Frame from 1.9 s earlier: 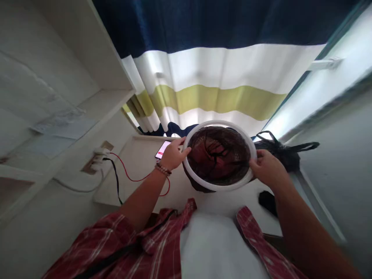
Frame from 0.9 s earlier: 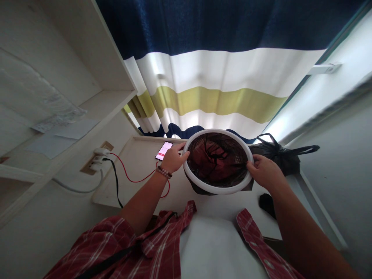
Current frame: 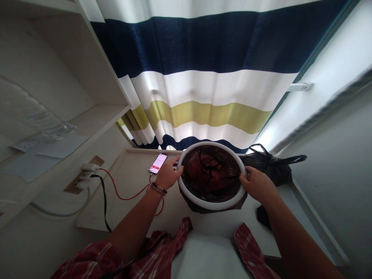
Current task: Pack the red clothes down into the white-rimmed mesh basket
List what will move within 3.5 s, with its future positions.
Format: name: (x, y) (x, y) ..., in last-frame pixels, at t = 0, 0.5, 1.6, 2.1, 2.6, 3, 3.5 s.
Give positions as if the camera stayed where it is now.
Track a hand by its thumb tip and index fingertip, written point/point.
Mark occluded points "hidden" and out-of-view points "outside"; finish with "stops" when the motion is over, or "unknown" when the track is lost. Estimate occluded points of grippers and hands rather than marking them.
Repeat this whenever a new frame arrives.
left hand: (183, 167)/(182, 156) (183, 168)/(181, 157) (184, 167)/(183, 157) (185, 166)/(184, 157) (193, 170)/(191, 156) (224, 217)/(218, 207) (211, 206)/(209, 192)
right hand: (241, 175)/(242, 173) (242, 176)/(243, 173) (241, 176)/(243, 174) (242, 177)/(243, 175) (242, 176)/(243, 173) (242, 184)/(236, 181) (227, 201)/(230, 192)

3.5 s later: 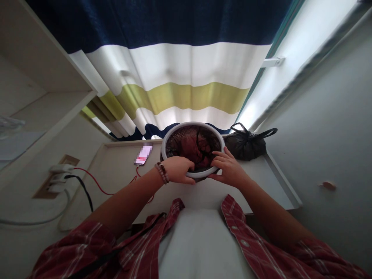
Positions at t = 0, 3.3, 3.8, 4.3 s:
white-rimmed mesh basket with dark liner: (193, 151) (201, 173) (202, 173) (205, 163)
left hand: (195, 183)/(193, 172) (188, 211)/(198, 197) (188, 212)/(192, 202) (187, 191)/(189, 190)

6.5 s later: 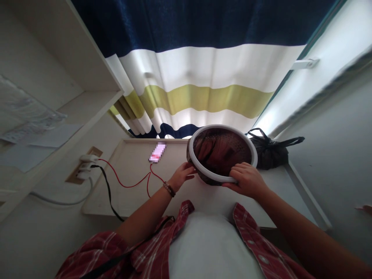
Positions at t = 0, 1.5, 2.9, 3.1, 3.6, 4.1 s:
left hand: (193, 167)/(195, 166) (212, 181)/(214, 178) (179, 158)/(178, 158) (190, 160)/(186, 153) (192, 151)/(184, 146) unknown
right hand: (225, 184)/(235, 181) (212, 163)/(224, 167) (225, 178)/(224, 174) stops

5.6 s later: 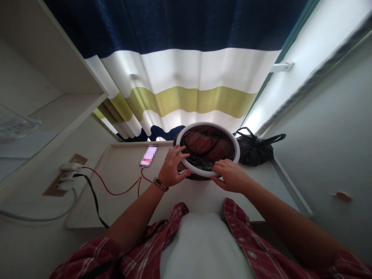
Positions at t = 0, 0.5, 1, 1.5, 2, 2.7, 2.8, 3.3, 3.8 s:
white-rimmed mesh basket with dark liner: (208, 150) (210, 150) (209, 151) (210, 151) (209, 151) (208, 152) (208, 152) (198, 162) (202, 163)
left hand: (191, 172)/(189, 156) (184, 168)/(174, 159) (192, 180)/(192, 180) (193, 180)/(192, 179) (183, 171)/(186, 169) (173, 149)/(172, 143) (183, 146)/(180, 135) (180, 143)/(183, 140) (185, 143)/(183, 141)
right hand: (213, 178)/(216, 176) (217, 176)/(219, 174) (215, 178)/(218, 176) (215, 178)/(218, 176) (214, 179)/(216, 176) (212, 180)/(218, 176) (212, 181)/(218, 176) (241, 164)/(243, 156) (241, 174)/(236, 174)

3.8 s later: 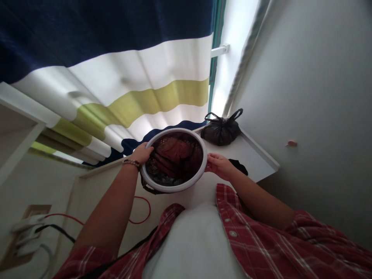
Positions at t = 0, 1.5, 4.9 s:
right hand: (208, 158)/(205, 160) (210, 165)/(204, 164) (202, 151)/(198, 133)

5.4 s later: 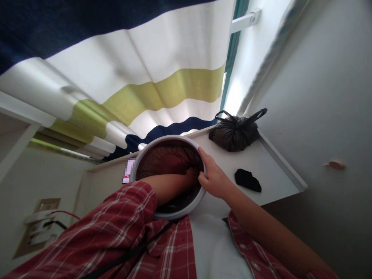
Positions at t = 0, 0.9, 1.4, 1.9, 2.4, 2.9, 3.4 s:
white-rimmed mesh basket with dark liner: (169, 177) (164, 187) (169, 187) (167, 188) (164, 191) (167, 182) (168, 188)
right hand: (203, 173)/(200, 148) (191, 173)/(187, 152) (174, 150)/(177, 144) (175, 150)/(177, 144) (171, 149)/(172, 141) (183, 151)/(185, 147) (191, 159)/(195, 156)

